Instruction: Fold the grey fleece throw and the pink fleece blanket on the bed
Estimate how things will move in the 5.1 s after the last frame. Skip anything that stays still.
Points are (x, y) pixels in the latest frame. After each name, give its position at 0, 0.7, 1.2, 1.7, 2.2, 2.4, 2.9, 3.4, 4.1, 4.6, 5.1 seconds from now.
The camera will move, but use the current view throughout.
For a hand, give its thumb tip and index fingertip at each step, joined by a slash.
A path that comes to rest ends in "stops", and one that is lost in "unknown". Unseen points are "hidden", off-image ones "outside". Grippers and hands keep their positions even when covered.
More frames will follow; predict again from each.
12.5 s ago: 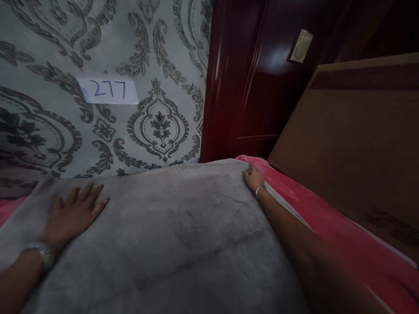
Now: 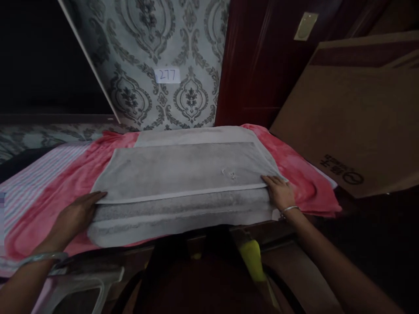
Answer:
grey fleece throw: (187, 170) (191, 176) (195, 178) (197, 179) (195, 178) (192, 179) (190, 179) (178, 174) (191, 174) stops
left hand: (94, 203)/(104, 193) (90, 212)/(97, 201) (126, 211)/(140, 201) (146, 211)/(156, 203) (149, 217)/(161, 205) (148, 216)/(159, 205) (113, 218)/(127, 205) unknown
right hand: (268, 184)/(260, 177) (276, 200)/(267, 188) (280, 194)/(271, 183) (249, 199)/(240, 185) (211, 208)/(196, 201) (210, 207)/(195, 200) (207, 206)/(192, 200) (211, 200)/(205, 191) (251, 175)/(253, 164) (254, 181)/(254, 171) (222, 172)/(220, 163)

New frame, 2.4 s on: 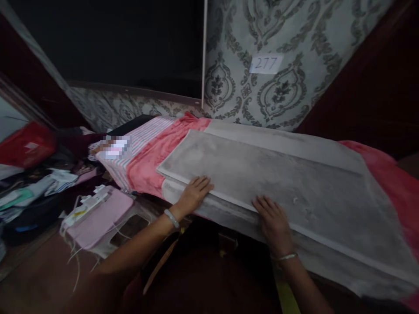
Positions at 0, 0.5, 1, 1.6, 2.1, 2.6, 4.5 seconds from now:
grey fleece throw: (265, 179) (262, 178) (251, 167) (267, 174) stops
left hand: (203, 191)/(214, 187) (180, 179)/(190, 174) unknown
right hand: (264, 215)/(250, 199) (261, 212)/(247, 198) (267, 209)/(264, 196) (340, 209)/(350, 195) (339, 218)/(343, 205) (293, 185)/(292, 174) (345, 209)/(343, 190)

